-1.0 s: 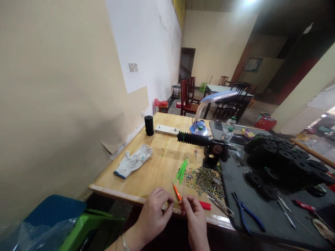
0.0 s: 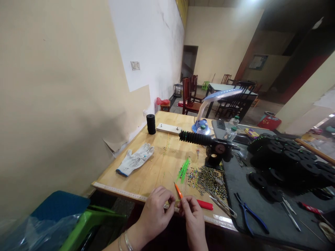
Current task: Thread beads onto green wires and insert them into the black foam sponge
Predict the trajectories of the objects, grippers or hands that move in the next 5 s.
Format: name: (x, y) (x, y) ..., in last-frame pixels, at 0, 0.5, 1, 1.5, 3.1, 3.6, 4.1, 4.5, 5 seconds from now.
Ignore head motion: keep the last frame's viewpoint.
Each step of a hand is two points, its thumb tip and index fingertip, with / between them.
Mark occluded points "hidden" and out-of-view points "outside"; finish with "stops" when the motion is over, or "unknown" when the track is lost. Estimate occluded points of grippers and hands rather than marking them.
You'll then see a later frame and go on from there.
red lighter: (205, 204) (205, 204) (205, 204) (205, 204) (186, 205) (190, 204) (194, 202) (197, 201) (198, 203)
right hand: (183, 198)/(181, 205) (181, 206)/(181, 195) (177, 208)/(177, 196) (175, 209)/(176, 196) (188, 190)/(182, 209) unknown

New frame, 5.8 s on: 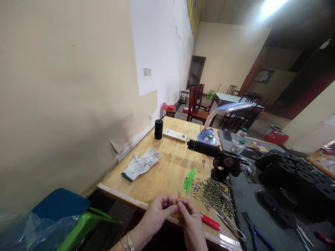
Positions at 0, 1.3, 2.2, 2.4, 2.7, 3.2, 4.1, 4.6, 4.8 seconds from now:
thin green wire: (177, 203) (172, 200) (169, 210) stops
teal bead holder with wire loops: hidden (144, 158) (167, 209) (166, 208) (165, 205) (165, 206) (167, 209) (167, 208) (166, 206)
left hand: (181, 207)/(175, 209) (146, 163)/(150, 162) (171, 212)/(165, 217) (171, 211)/(166, 216) (170, 209)/(166, 214) (169, 209)/(165, 215) (172, 212)/(166, 218) (172, 211)/(166, 217) (171, 208)/(164, 214)
right hand: (179, 203)/(176, 203) (171, 200)/(171, 207) (170, 207)/(171, 212) (170, 207)/(172, 214) (171, 210)/(172, 219) (172, 209)/(172, 218) (171, 207)/(172, 214) (171, 207)/(173, 215) (172, 209)/(174, 219)

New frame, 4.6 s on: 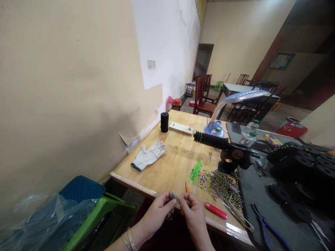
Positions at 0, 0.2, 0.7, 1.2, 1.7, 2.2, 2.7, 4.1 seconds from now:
thin green wire: (177, 197) (177, 199) (175, 203) (175, 202) (178, 201) (173, 200) (169, 202) (172, 183)
teal bead holder with wire loops: (174, 196) (173, 194) (173, 195) (174, 197) (172, 199) (173, 189) (162, 168) hidden
left hand: (179, 199)/(173, 204) (178, 196)/(172, 202) (178, 198)/(173, 201) (176, 199)/(172, 203) (179, 199)/(176, 205) (177, 192)/(174, 197) (163, 168)/(162, 173) (176, 174)/(172, 176)
right hand: (178, 196)/(180, 202) (179, 197)/(181, 206) (176, 200)/(179, 211) (176, 199)/(177, 206) (181, 196)/(177, 198) (175, 198)/(176, 206) (173, 193)/(174, 204) (174, 182)/(171, 188)

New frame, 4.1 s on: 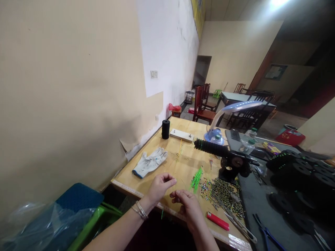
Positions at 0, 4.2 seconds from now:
thin green wire: (173, 191) (186, 211)
left hand: (177, 181)/(174, 183) (213, 188)/(215, 192)
right hand: (176, 190)/(172, 196) (188, 213)/(186, 218)

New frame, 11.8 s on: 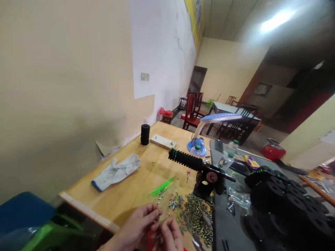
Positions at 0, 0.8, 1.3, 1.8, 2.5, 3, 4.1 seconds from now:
thin green wire: (161, 220) (148, 221) (148, 224) (147, 224) (148, 223) (151, 222) (158, 225)
left hand: (161, 208)/(161, 215) (146, 212)/(145, 220) (145, 219)/(146, 222) (146, 222)/(147, 222) (148, 223)/(147, 226) (150, 222)/(148, 228) (154, 229)/(154, 239)
right hand: (164, 223)/(161, 229) (148, 221)/(149, 231) (147, 223)/(148, 233) (147, 225)/(148, 237) (148, 224)/(147, 235) (154, 223)/(150, 224) (163, 219)/(164, 225)

